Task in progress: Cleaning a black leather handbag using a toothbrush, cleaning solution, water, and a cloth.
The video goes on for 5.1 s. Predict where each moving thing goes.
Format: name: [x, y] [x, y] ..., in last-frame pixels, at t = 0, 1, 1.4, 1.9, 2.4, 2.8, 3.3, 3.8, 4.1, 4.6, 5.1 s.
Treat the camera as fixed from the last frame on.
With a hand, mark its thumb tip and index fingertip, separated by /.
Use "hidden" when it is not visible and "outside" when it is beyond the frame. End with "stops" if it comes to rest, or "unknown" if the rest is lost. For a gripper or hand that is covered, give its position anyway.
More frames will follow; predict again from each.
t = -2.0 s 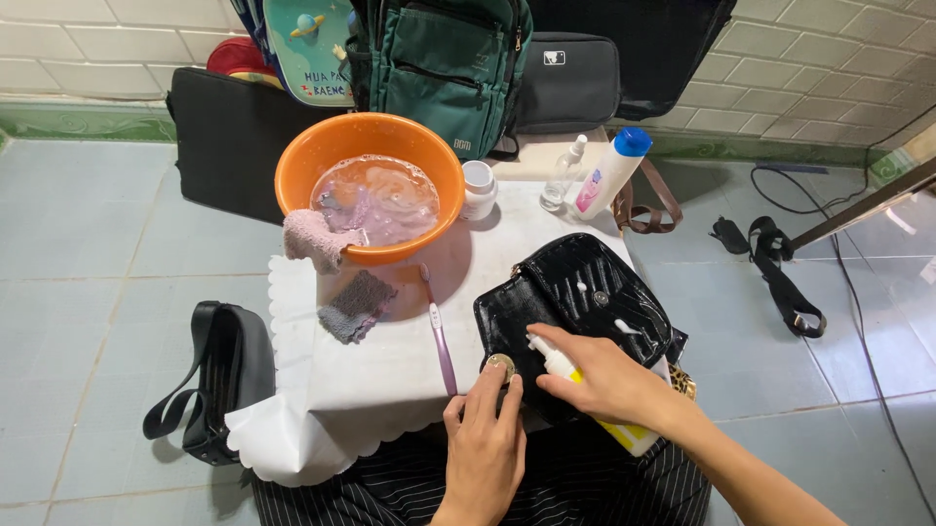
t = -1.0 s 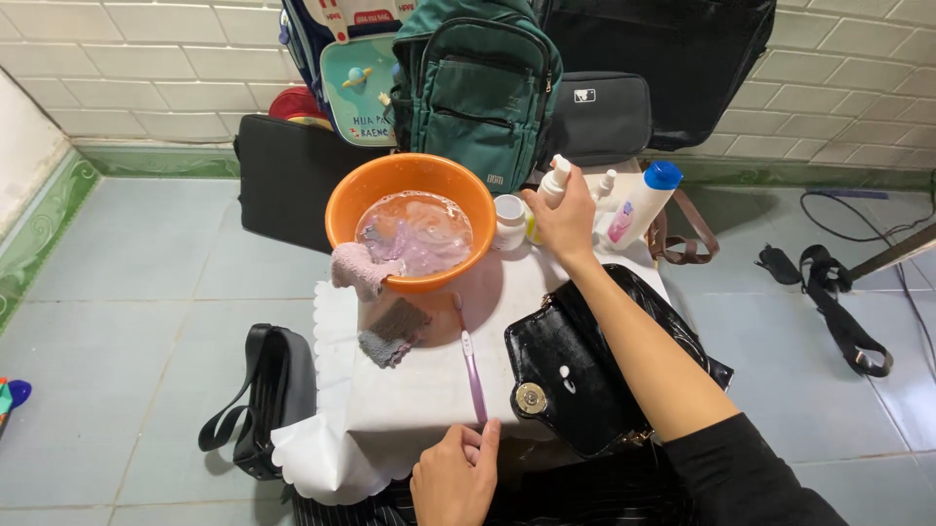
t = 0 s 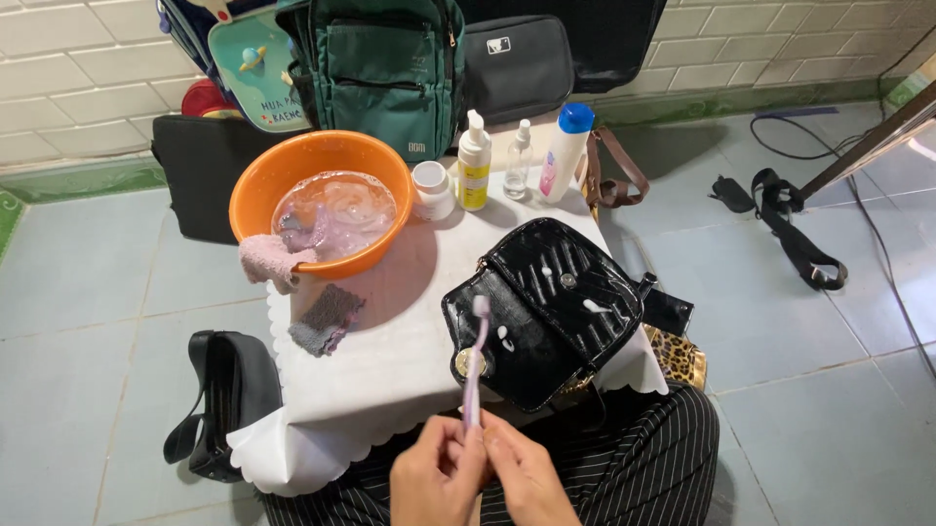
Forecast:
purple and white toothbrush: [474, 373] [536, 362] [514, 373] [495, 374] [495, 360] [492, 332] [493, 337] [525, 390] [534, 396] [504, 401] [521, 408]
left hand: [476, 439]/[468, 448] [467, 376]/[445, 335] [467, 378]/[441, 352] stops
right hand: [489, 444]/[467, 415] [555, 398]/[550, 367] [550, 396]/[541, 366] [539, 396]/[526, 366] [535, 382]/[527, 353] [519, 368]/[506, 340] [524, 370]/[512, 342] [563, 428]/[549, 389] [576, 434]/[565, 390] [547, 430]/[533, 394] [564, 445]/[556, 402]

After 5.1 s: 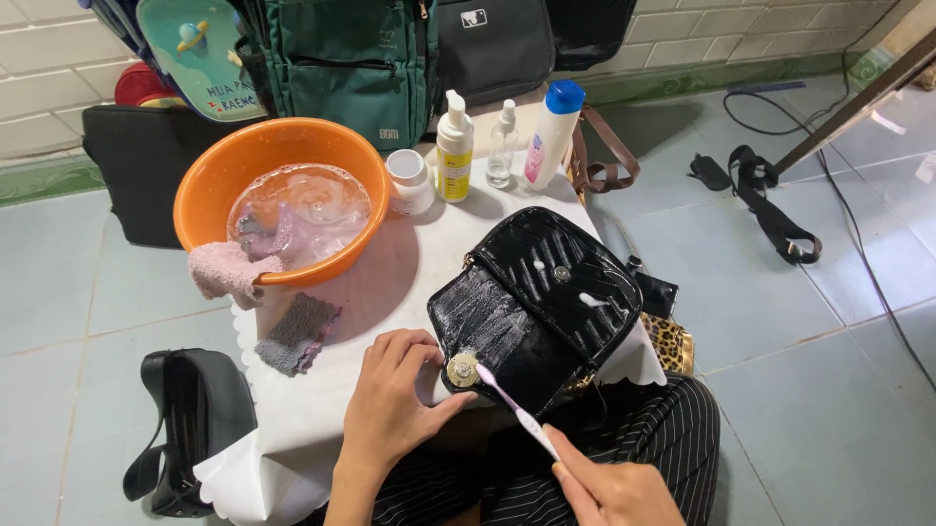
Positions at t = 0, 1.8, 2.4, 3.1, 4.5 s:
purple and white toothbrush: [531, 425] [578, 427] [581, 437] [581, 456] [500, 406]
right hand: [575, 458]/[564, 413] [603, 478]/[592, 433] [609, 485]/[602, 436] [618, 498]/[611, 453] [530, 445]/[528, 402]

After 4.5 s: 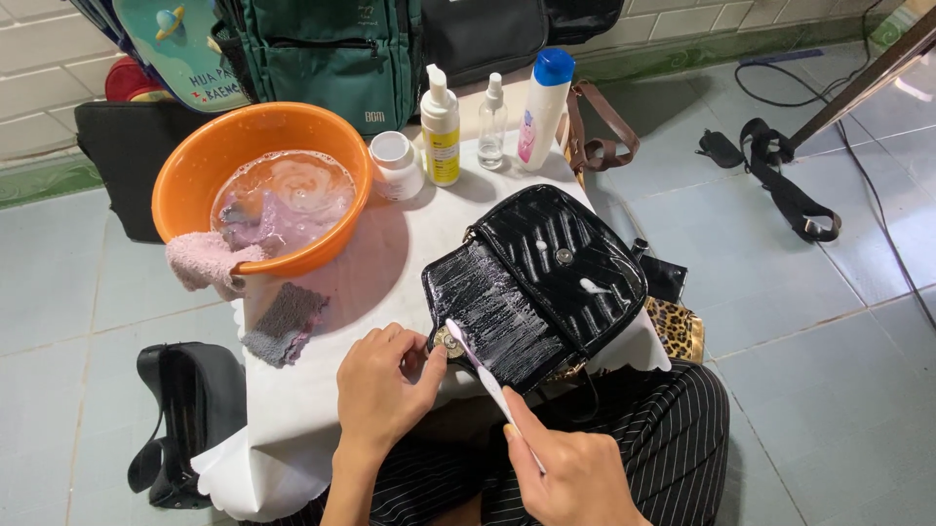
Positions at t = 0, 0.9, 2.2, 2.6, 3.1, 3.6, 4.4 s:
purple and white toothbrush: [494, 392] [570, 389] [559, 444] [556, 447] [618, 354] [611, 346] [602, 324]
black quilted leather handbag: [534, 288] [533, 288] [532, 290] [533, 291] [495, 301] [490, 304] [490, 307]
left hand: [440, 351]/[424, 365] [439, 348]/[424, 363] [439, 353]/[426, 365] [437, 352]/[423, 367] [393, 353]/[380, 367] stops
right hand: [526, 431]/[523, 387] [589, 440]/[589, 394] [581, 486]/[579, 448] [585, 482]/[581, 450] [625, 412]/[622, 367] [618, 395]/[614, 359] [611, 380]/[604, 329]

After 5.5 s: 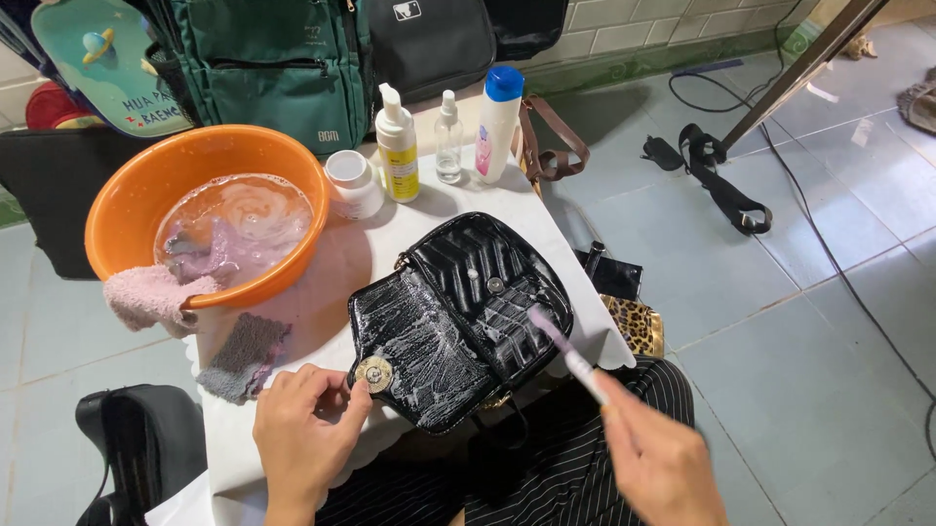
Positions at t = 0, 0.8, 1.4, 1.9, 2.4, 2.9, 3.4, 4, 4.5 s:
purple and white toothbrush: [582, 371] [537, 395] [596, 379] [594, 396] [618, 381] [545, 329] [513, 305] [512, 275] [501, 268]
right hand: [603, 427]/[593, 387] [561, 450]/[555, 402] [613, 440]/[606, 392] [617, 456]/[607, 415] [638, 438]/[627, 398] [560, 377]/[554, 329] [532, 351]/[522, 306] [535, 321]/[518, 279] [521, 309]/[504, 268]

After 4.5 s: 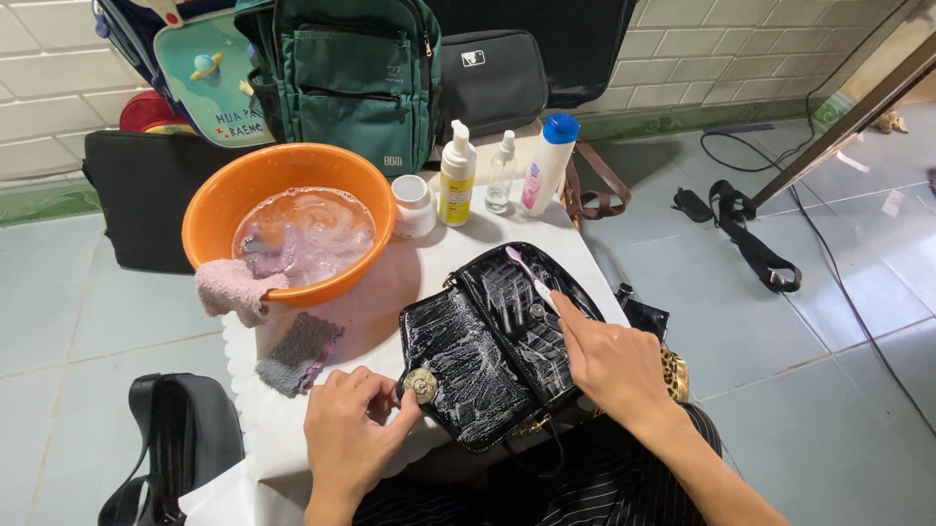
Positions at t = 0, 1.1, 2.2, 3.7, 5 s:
purple and white toothbrush: [547, 294] [568, 325] [585, 368] [533, 337] [505, 312]
right hand: [563, 335]/[550, 294] [587, 368]/[579, 328] [617, 407]/[607, 361] [548, 384]/[546, 340] [530, 344]/[527, 298]

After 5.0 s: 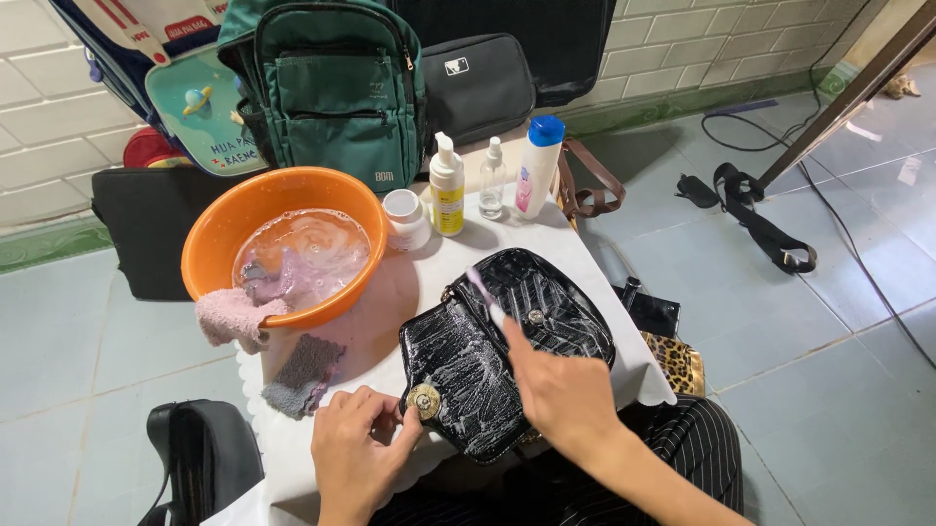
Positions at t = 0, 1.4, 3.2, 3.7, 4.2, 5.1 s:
purple and white toothbrush: [499, 317] [545, 315] [575, 343] [540, 368] [561, 385] [588, 354]
right hand: [526, 347]/[519, 301] [572, 348]/[558, 307] [601, 388]/[586, 349] [580, 401]/[565, 360] [600, 426]/[581, 379] [615, 402]/[600, 360]

